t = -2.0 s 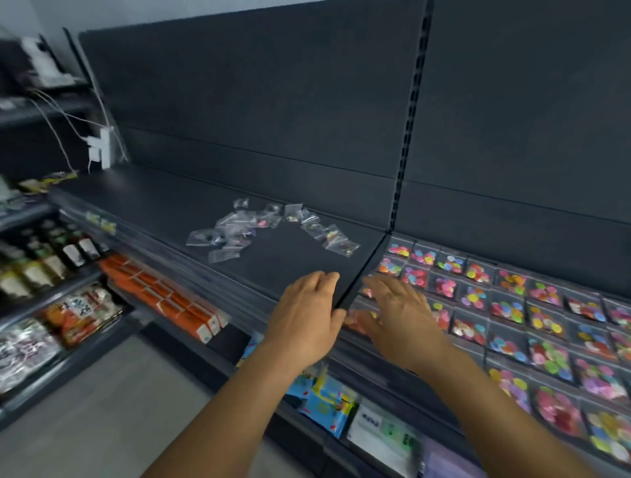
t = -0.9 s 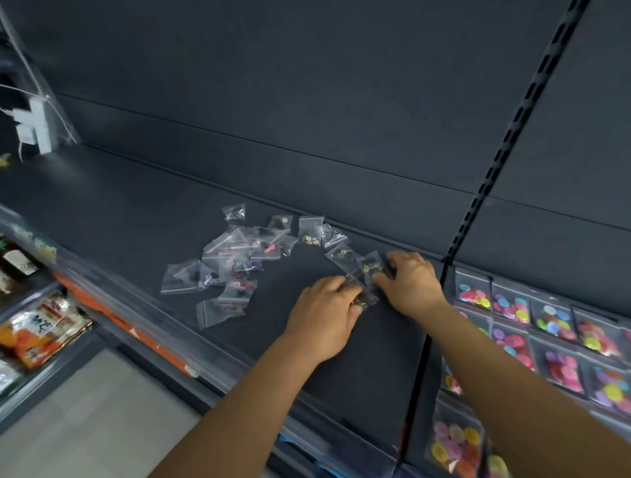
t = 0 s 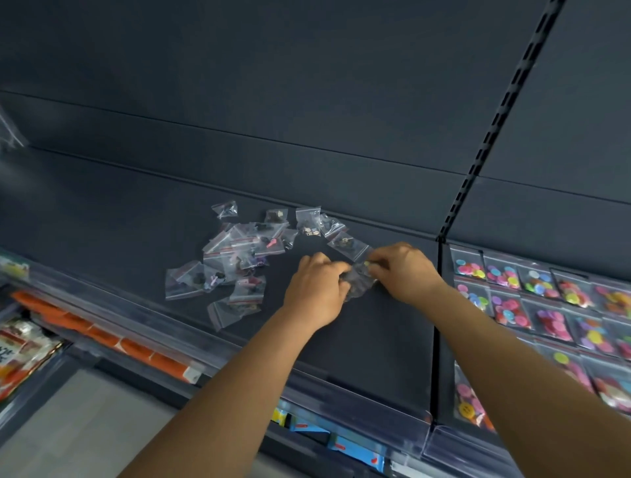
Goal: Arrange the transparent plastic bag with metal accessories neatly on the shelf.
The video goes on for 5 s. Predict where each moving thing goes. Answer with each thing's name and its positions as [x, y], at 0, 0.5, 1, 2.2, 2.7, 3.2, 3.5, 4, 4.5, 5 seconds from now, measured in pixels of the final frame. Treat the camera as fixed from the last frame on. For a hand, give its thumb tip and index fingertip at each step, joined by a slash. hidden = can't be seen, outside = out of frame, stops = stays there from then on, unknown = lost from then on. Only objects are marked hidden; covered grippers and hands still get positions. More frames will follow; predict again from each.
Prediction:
clear zip bag of gold metal pieces: [353, 285] [344, 285] [395, 274] outside outside outside outside outside stops
clear zip bag of gold metal pieces: [364, 273] [367, 273] [429, 263] outside outside outside outside outside outside outside
left hand: [347, 277]/[348, 260] [338, 283]/[326, 279] [396, 276]/[404, 265] outside outside outside outside outside outside outside
right hand: [374, 263]/[369, 261] [375, 278]/[373, 273] [423, 283]/[423, 282] outside outside outside outside outside outside outside

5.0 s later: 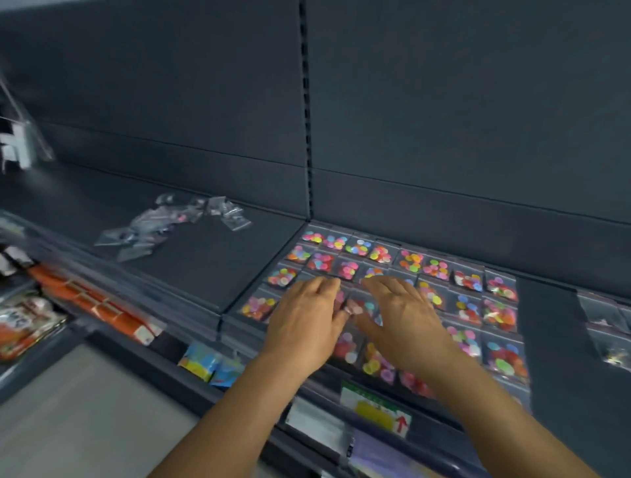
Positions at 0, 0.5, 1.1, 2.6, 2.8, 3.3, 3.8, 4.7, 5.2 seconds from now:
clear zip bag of silver metal pieces: [229, 211] [229, 211] hidden [218, 240] [211, 233] [253, 232] [395, 268] [591, 356] [621, 394]
clear zip bag of bronze metal pieces: [236, 221] [236, 221] hidden [237, 242] [232, 237] [266, 230] [428, 280] outside outside
left hand: [347, 302]/[338, 265] [207, 275]/[200, 246] [214, 224]/[213, 200] [207, 237]/[209, 236] [202, 236]/[200, 233] [245, 233]/[246, 231] [403, 284]/[396, 275] [587, 340]/[597, 350] [614, 375]/[609, 368]
right hand: [350, 311]/[359, 271] [208, 278]/[223, 248] [220, 223]/[228, 203] [234, 239]/[241, 237] [236, 231]/[234, 226] [267, 225]/[257, 223] [393, 292]/[408, 285] outside outside

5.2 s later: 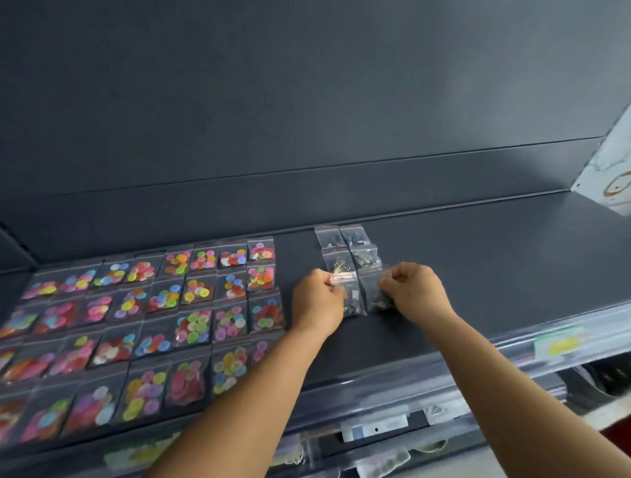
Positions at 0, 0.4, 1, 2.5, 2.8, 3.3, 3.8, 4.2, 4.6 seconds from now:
left hand: [337, 283]/[335, 280] [351, 290]/[349, 276] [361, 299]/[352, 281] outside outside outside outside outside outside
right hand: [386, 280]/[386, 288] [380, 285]/[372, 270] [381, 290]/[372, 277] outside outside outside outside outside outside

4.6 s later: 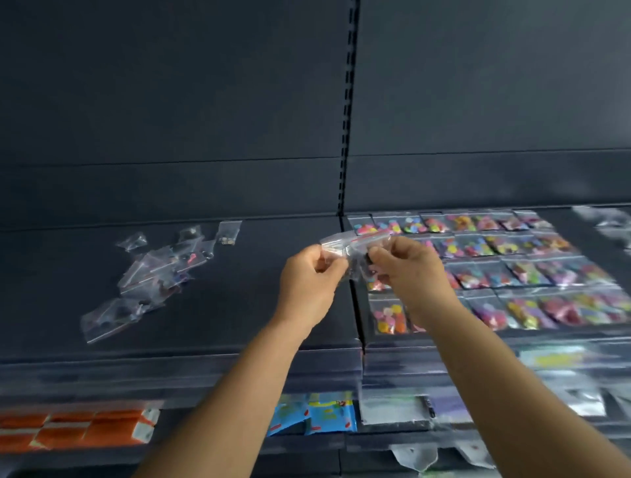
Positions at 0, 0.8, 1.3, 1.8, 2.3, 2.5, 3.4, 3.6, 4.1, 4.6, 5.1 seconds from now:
clear zip bag of dark metal pieces: [338, 248] outside outside outside outside outside outside stops
clear zip bag of pink metal pieces: [370, 250] outside outside outside outside outside outside stops
left hand: [342, 262]/[345, 266] outside outside outside outside outside outside [598, 295]/[562, 253] [389, 333]/[354, 288] [213, 309]/[179, 274] [162, 292]/[146, 276]
right hand: [371, 249]/[369, 261] outside outside outside outside outside outside [618, 304]/[587, 250] [399, 337]/[379, 281] [229, 304]/[217, 261] [181, 285]/[164, 263]

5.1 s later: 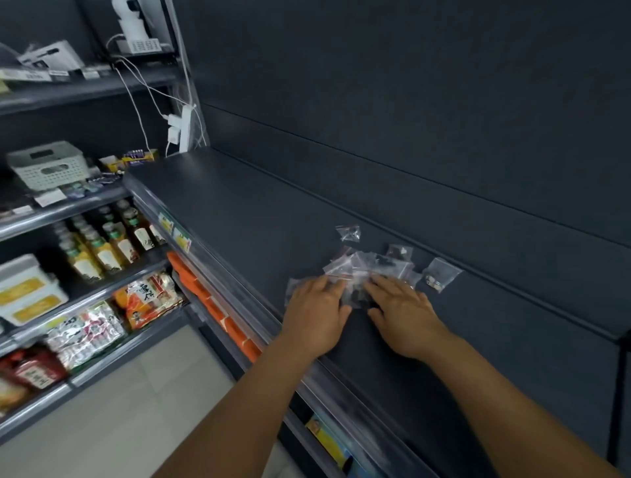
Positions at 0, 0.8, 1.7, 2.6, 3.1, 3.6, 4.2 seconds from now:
clear zip bag of metal clips: hidden [363, 311] [414, 304] hidden hidden hidden hidden
clear zip bag of small dark metal pieces: hidden [389, 311] [396, 340] hidden hidden hidden hidden
left hand: [350, 301]/[345, 276] [373, 323]/[369, 282] [424, 309]/[423, 298] unknown
right hand: [368, 304]/[365, 273] [401, 314]/[420, 306] [419, 319]/[420, 316] unknown

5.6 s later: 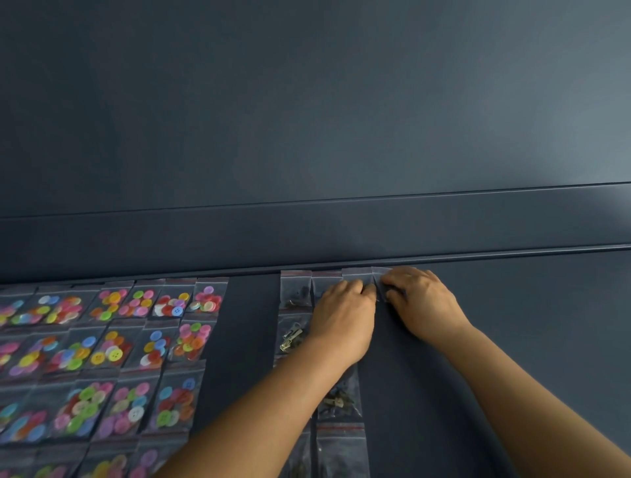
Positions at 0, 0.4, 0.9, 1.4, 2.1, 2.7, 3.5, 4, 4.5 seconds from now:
clear zip bag of metal clips: [358, 277] [342, 289] [315, 309] hidden hidden hidden hidden hidden hidden
clear zip bag of small dark metal pieces: [383, 283] [360, 287] [345, 310] hidden hidden hidden hidden hidden hidden
left hand: [363, 305]/[371, 279] [351, 293]/[342, 256] [125, 348]/[103, 298] outside outside outside outside outside outside
right hand: [393, 286]/[380, 278] [366, 288]/[366, 257] [141, 348]/[154, 286] outside outside outside outside outside outside

